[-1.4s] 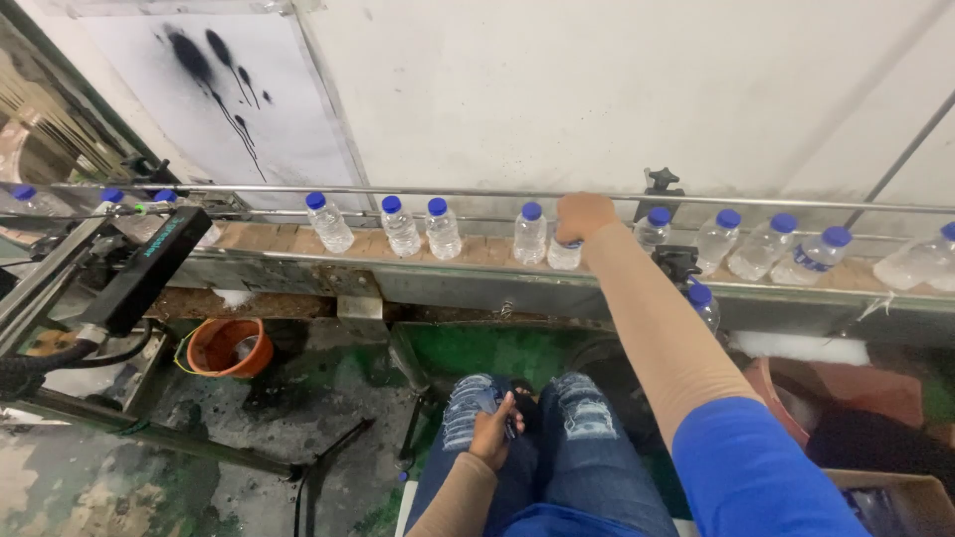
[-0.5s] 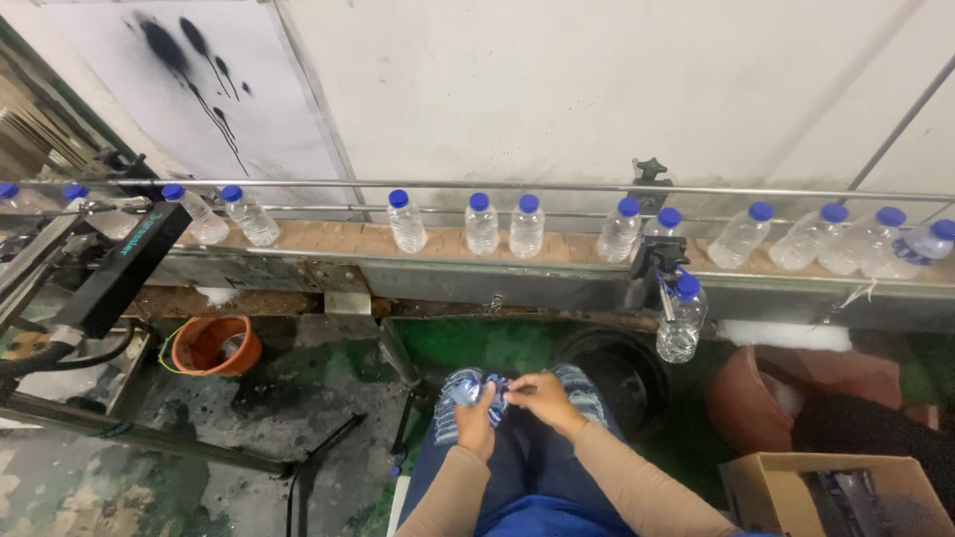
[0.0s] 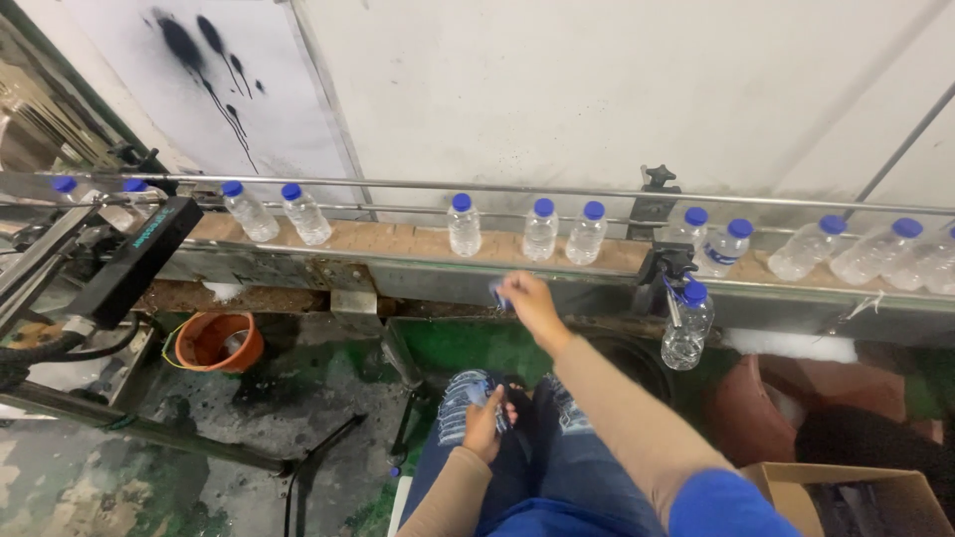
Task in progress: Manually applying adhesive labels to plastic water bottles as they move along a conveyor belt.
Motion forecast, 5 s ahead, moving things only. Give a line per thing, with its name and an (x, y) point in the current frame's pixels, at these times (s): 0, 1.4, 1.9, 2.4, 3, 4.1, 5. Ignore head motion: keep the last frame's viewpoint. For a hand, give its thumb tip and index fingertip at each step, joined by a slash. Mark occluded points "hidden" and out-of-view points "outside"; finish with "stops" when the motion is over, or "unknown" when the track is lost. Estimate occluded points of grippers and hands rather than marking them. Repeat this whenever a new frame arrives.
blue bottle label: (500, 295) (611, 250) (748, 249) (748, 249) (748, 249) (748, 249) hidden
blue bottle label: hidden hidden hidden (528, 391) (530, 337) (546, 224) (739, 246)
right hand: (500, 287)/(505, 295) (597, 250)/(612, 241) (538, 308)/(540, 287) (512, 404)/(515, 398) (519, 327)/(514, 328) (545, 234)/(537, 225) (514, 396)/(509, 397)

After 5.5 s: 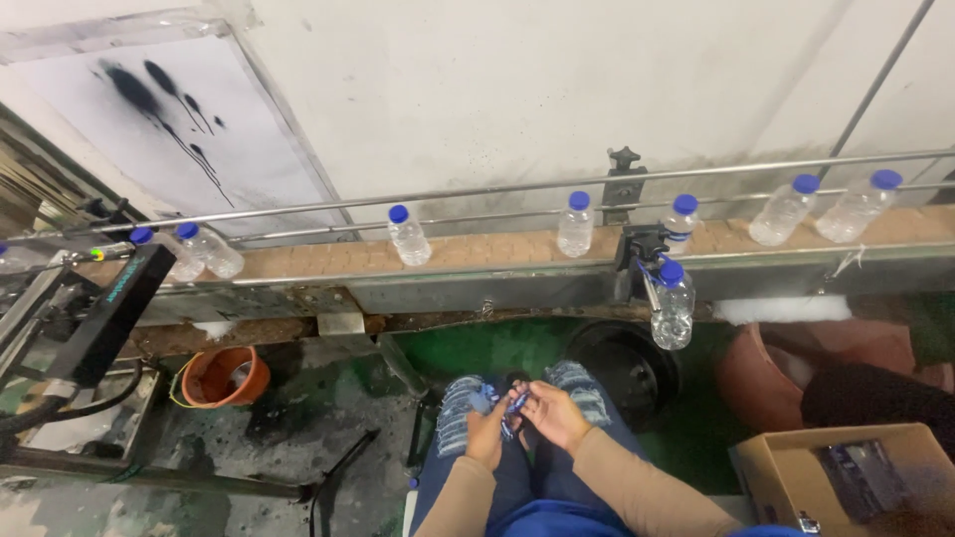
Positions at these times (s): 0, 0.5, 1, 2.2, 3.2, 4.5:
blue bottle label: (518, 400) (497, 388) (499, 396) (485, 397) (479, 396) (568, 247)
left hand: (511, 393)/(507, 390) (502, 402)/(510, 399) (522, 419)/(530, 408) (510, 400)/(516, 398) (508, 398)/(517, 398) (512, 402)/(521, 410)
right hand: (530, 387)/(526, 388) (492, 442)/(500, 386) (498, 456)/(506, 388) (497, 448)/(504, 386) (502, 429)/(502, 388) (596, 246)/(589, 223)

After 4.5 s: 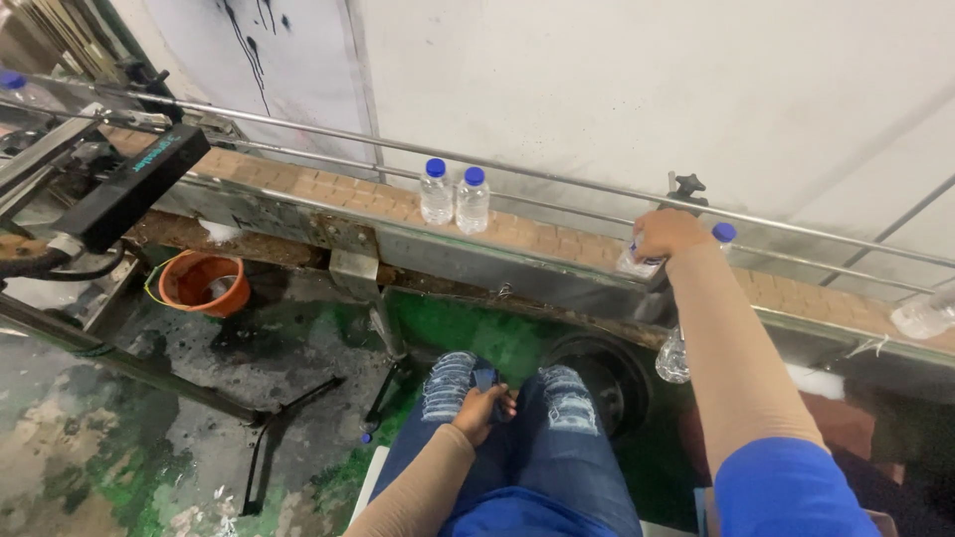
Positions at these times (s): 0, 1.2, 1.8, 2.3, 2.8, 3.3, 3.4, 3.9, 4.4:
blue bottle label: (637, 249) (772, 296) (772, 296) hidden hidden hidden hidden hidden hidden
blue bottle label: hidden (504, 379) (536, 373) (520, 383) stops
left hand: (506, 386)/(513, 397) (506, 374)/(488, 374) (507, 380)/(511, 386) stops
right hand: (636, 259)/(632, 235) (505, 390)/(506, 390) (550, 360)/(541, 362) (512, 388)/(516, 370) (511, 391)/(506, 378) stops

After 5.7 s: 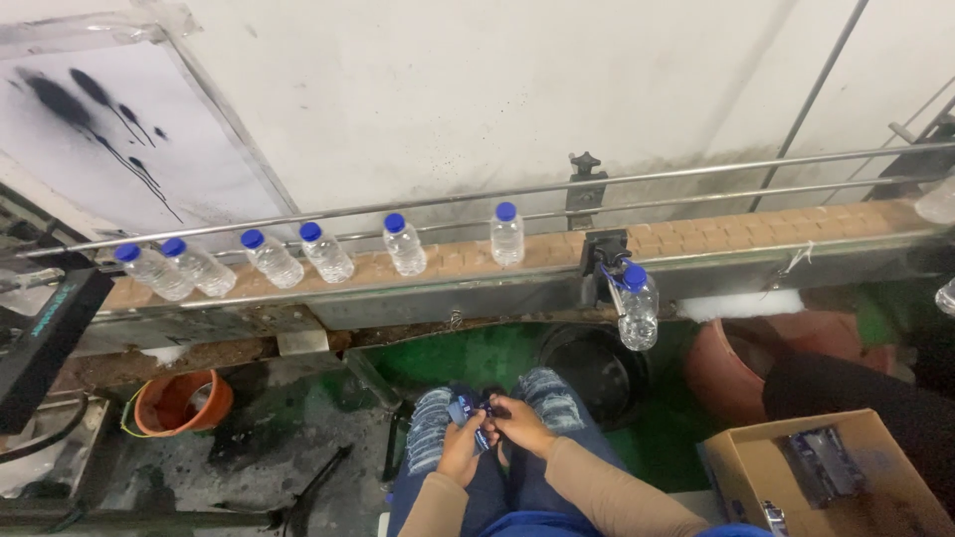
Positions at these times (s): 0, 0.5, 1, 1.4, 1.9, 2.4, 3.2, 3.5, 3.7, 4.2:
blue bottle label: (498, 410) (498, 410) (497, 408) (494, 408) (485, 310) (513, 210) (608, 224) (648, 229) stops
right hand: (486, 417)/(484, 413) (490, 421)/(481, 411) (491, 417)/(482, 410) (490, 418)/(482, 411) (486, 313)/(486, 325) (513, 223)/(508, 183) (484, 337)/(482, 316) (488, 396)/(476, 399) (484, 411)/(478, 402) (485, 418)/(490, 408)

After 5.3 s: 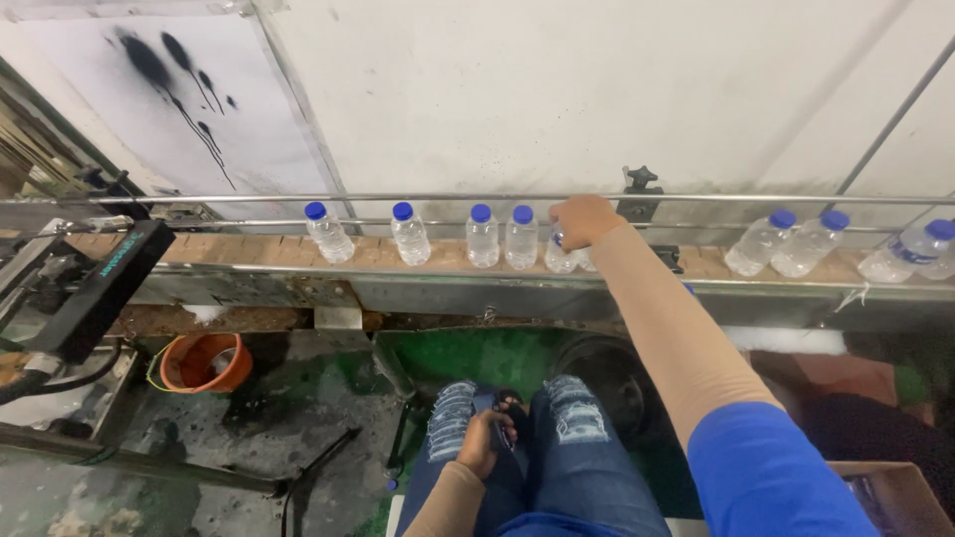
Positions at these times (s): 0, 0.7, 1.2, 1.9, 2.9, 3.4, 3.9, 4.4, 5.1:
stack of blue labels: (497, 424) (493, 411) (486, 416) (487, 415) (490, 420) (488, 414) (485, 415) (491, 412) (504, 443)
blue bottle label: (557, 234) (696, 246) (696, 246) (696, 246) (696, 246) (696, 246) hidden hidden hidden
blue bottle label: hidden hidden (523, 370) (509, 220) (738, 266) (738, 266) (738, 266) (738, 266) hidden
blue bottle label: hidden hidden hidden hidden hidden (498, 403) (504, 402) (525, 409) (503, 394)
left hand: (503, 418)/(505, 407) (513, 411)/(506, 402) (499, 398)/(499, 410) (506, 408)/(503, 406) (494, 407)/(497, 401) (501, 413)/(501, 402) (506, 404)/(500, 404) (514, 405)/(511, 407) (518, 420)/(528, 417)
right hand: (568, 247)/(554, 223) (515, 368)/(539, 320) (516, 360)/(512, 359) (510, 214)/(511, 216) (515, 306)/(520, 285) (509, 407)/(502, 399) (505, 418)/(505, 409) (536, 391)/(533, 392) (497, 478)/(499, 395)

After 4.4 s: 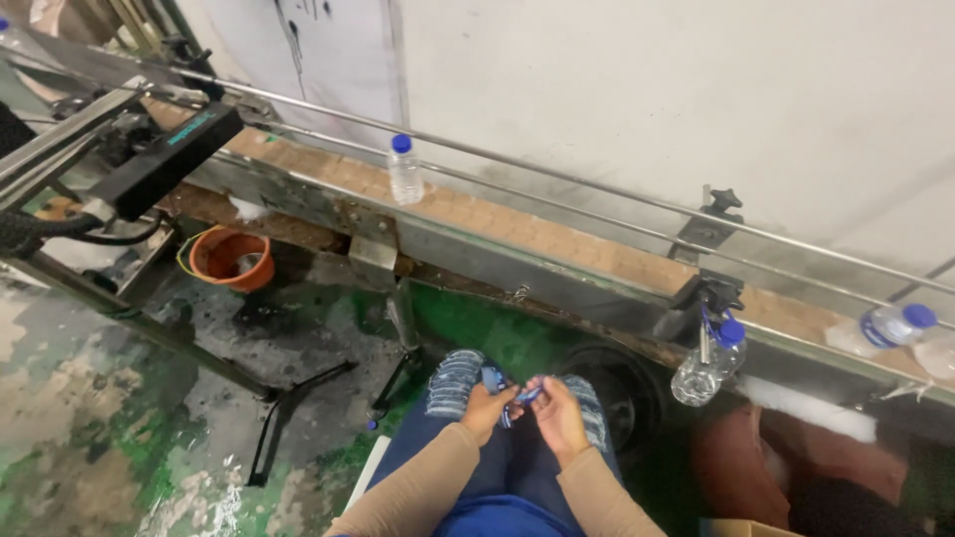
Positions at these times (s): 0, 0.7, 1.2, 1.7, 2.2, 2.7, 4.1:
stack of blue labels: (495, 386) (503, 419) (503, 395) (498, 391) (504, 395) stops
blue bottle label: (530, 394) (514, 373) (512, 372) (538, 384) (525, 397) stops
left hand: (519, 387)/(516, 388) (523, 402)/(532, 402) (515, 401)/(524, 398) (517, 385)/(516, 395) (523, 400)/(522, 407) (524, 403)/(526, 405) (520, 408)/(525, 402)
right hand: (545, 380)/(542, 380) (485, 449)/(509, 372) (485, 440)/(511, 372) (535, 391)/(534, 379) (522, 404)/(518, 416) (528, 413)/(517, 415) (527, 411)/(521, 422)

